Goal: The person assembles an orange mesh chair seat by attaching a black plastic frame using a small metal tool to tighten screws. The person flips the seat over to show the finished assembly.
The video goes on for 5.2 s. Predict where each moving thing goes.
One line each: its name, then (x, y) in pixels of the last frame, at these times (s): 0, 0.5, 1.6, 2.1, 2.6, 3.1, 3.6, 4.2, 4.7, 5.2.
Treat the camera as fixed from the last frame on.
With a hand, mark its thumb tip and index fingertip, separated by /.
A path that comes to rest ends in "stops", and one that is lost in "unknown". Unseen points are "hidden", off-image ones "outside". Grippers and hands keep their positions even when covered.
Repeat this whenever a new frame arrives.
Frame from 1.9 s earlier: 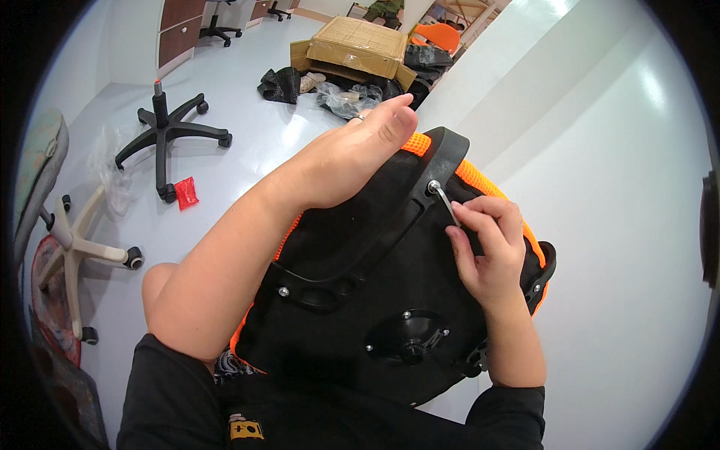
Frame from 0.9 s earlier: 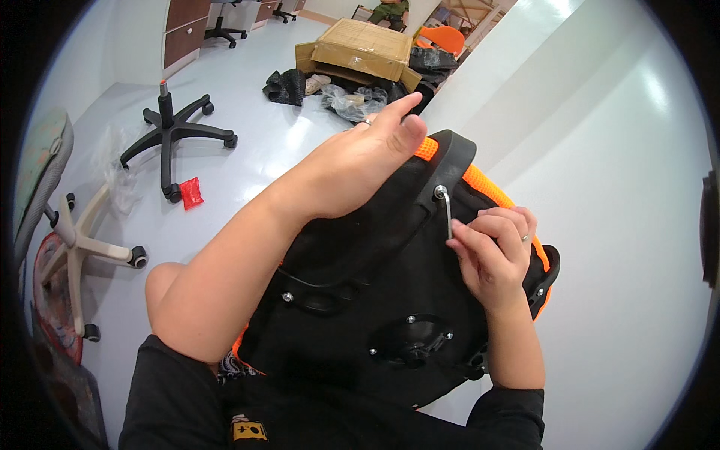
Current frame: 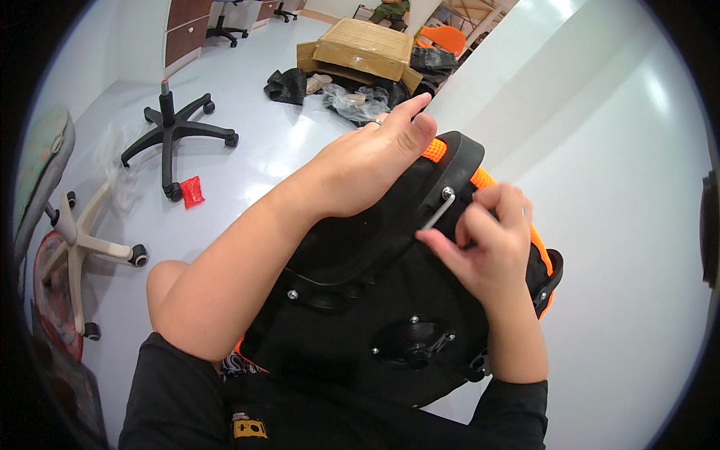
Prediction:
black and orange mesh chair seat with armrests: (396, 285) (388, 281) (387, 282) (390, 288) (404, 295) (391, 299) (394, 299) (394, 296) (391, 298) (388, 293)
small metal hex key: (438, 215) (458, 196) (452, 214) (458, 195) (470, 204) (483, 212) (482, 209) (476, 211) (490, 215) (473, 222)
left hand: (426, 114)/(419, 98) (419, 114)/(404, 100) (436, 123)/(411, 101) (453, 134)/(425, 109) (475, 152)/(428, 109) (475, 154)/(430, 103) (456, 150)/(424, 106) (450, 147)/(416, 128) (429, 174)/(421, 153) (419, 172)/(414, 146)
right hand: (438, 231)/(469, 231) (472, 212)/(475, 200) (450, 241)/(467, 220) (432, 173)/(446, 139) (496, 169)/(499, 150) (484, 215)/(497, 197) (467, 207)/(492, 199) (459, 224)/(490, 209) (471, 217)/(510, 224) (479, 246)/(481, 236)

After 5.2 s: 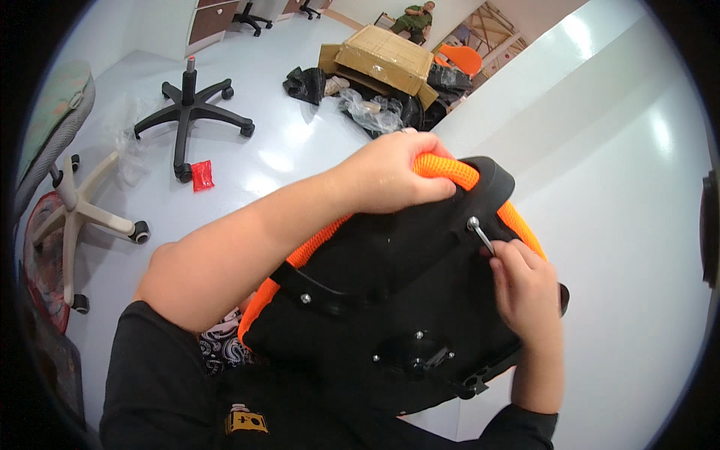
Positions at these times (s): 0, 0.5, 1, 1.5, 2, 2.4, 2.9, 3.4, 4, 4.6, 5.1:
black and orange mesh chair seat with armrests: (405, 296) (403, 343) (369, 410) (342, 434) (343, 443) (351, 426) (361, 433) (347, 427) (351, 430) (347, 433) (374, 368)
small metal hex key: (485, 240) (535, 334) hidden hidden hidden hidden hidden hidden hidden hidden (502, 360)
left hand: (446, 191)/(442, 167) (507, 274)/(515, 224) (525, 386)/(546, 334) (512, 420)/(544, 381) (530, 415)/(537, 374) (509, 377)/(528, 325) (520, 389)/(545, 342) (500, 381)/(527, 327) (509, 384)/(535, 330) (513, 384)/(526, 314) (510, 281)/(512, 220)
right hand: (488, 261)/(491, 253) (527, 372)/(566, 338) outside/(506, 442) outside outside outside (534, 446)/(545, 439) (523, 417)/(537, 427) (523, 428)/(540, 421) outside (490, 369)/(523, 325)

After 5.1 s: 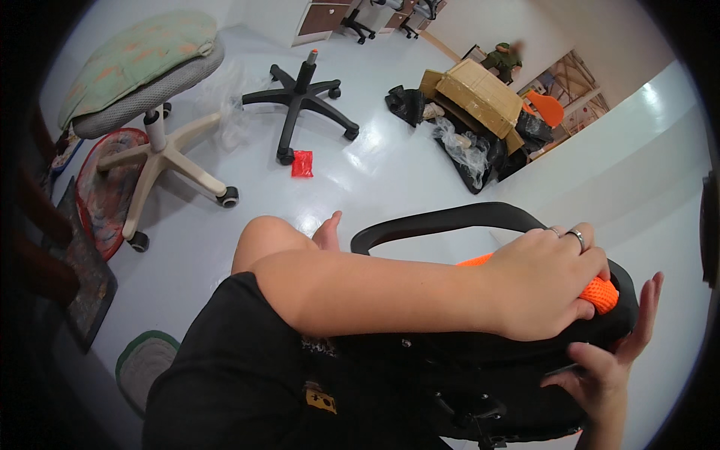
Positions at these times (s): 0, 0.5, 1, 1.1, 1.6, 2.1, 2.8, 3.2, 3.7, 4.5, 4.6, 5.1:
black and orange mesh chair seat with armrests: (472, 362) (493, 354) (494, 347) (496, 345) (473, 315) (461, 298) (453, 308) stops
small metal hex key: (559, 370) (582, 333) (600, 293) (608, 289) (552, 229) (442, 211) (405, 259) (405, 260) (403, 261) (406, 259) (407, 258) (428, 255)
left hand: (579, 312)/(589, 272) (588, 309)/(597, 272) (599, 314)/(582, 295) (597, 297)/(582, 287) (539, 227)/(531, 235) (432, 209)/(433, 211) (400, 262)/(403, 264) (401, 262)/(401, 267) (398, 263)/(399, 269) (407, 260)/(396, 270) (407, 259)/(396, 265) (424, 257)/(433, 253)
right hand: (548, 377)/(579, 345) (569, 396)/(597, 365) (581, 306)/(612, 286) (610, 308)/(618, 279) (559, 279)/(571, 268) (515, 252)/(525, 253) (514, 259)/(523, 259) stops

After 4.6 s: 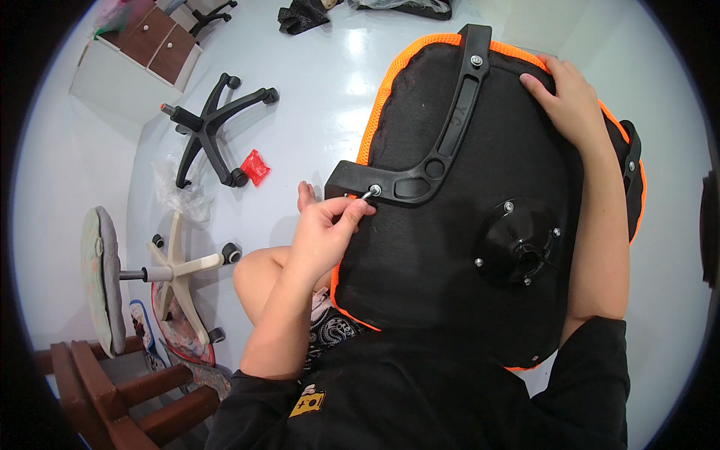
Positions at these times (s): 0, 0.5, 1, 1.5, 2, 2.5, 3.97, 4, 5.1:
small metal hex key: (366, 197) (362, 190) (370, 206) (373, 194) (313, 188) (337, 205) hidden hidden (384, 228)
left hand: (361, 202)/(363, 211) (360, 198)/(367, 182) (390, 223)/(403, 200) (366, 185)/(358, 177) (326, 199)/(326, 169) (348, 214)/(338, 190) (349, 226)/(364, 211) (345, 225)/(363, 211) (376, 236)/(386, 222)

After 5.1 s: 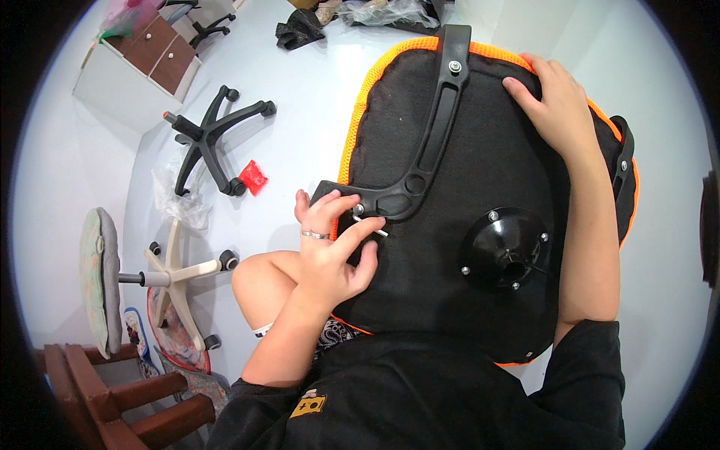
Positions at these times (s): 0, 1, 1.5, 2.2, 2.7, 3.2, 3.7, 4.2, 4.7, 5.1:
black and orange mesh chair seat with armrests: (474, 209) (475, 209) (473, 208) (474, 210) (471, 210) (471, 211) (473, 210) (474, 206) (489, 204) (483, 208)
small metal hex key: (375, 228) (356, 224) (347, 222) (340, 210) (336, 203) (344, 212) (353, 220) hidden hidden hidden
left hand: (368, 237)/(377, 222) (359, 200)/(370, 177) (354, 227)/(325, 192) (394, 237)/(399, 220) (335, 203)/(305, 180) (383, 230)/(383, 211) (353, 230)/(336, 196) (270, 203)/(271, 194) (345, 224)/(337, 219) (340, 239)/(335, 239)
right hand: (509, 80)/(525, 56) (510, 80)/(528, 57) (510, 80)/(527, 55) (510, 81)/(526, 57) (508, 79)/(525, 54) (507, 79)/(523, 55) (510, 78)/(526, 54) (514, 77)/(532, 53) (570, 95)/(582, 79) (543, 86)/(559, 68)

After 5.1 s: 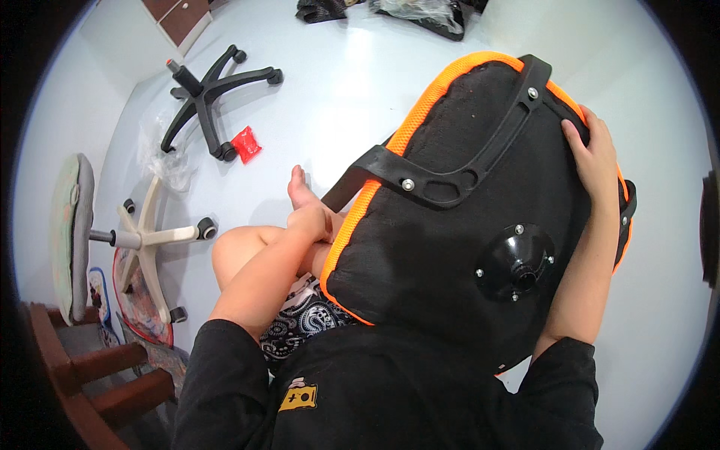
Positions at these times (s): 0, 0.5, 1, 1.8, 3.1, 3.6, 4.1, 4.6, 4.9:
small metal hex key: hidden hidden hidden (337, 149) (394, 191) (382, 177) (379, 186) (376, 193) (384, 173)
left hand: (329, 224)/(322, 222) (332, 223)/(325, 214) (334, 195)/(324, 177) (323, 162)/(325, 150) (389, 201)/(384, 202) (382, 185)/(387, 164) (419, 221)/(443, 192) (364, 198)/(345, 154) (384, 174)/(385, 155)

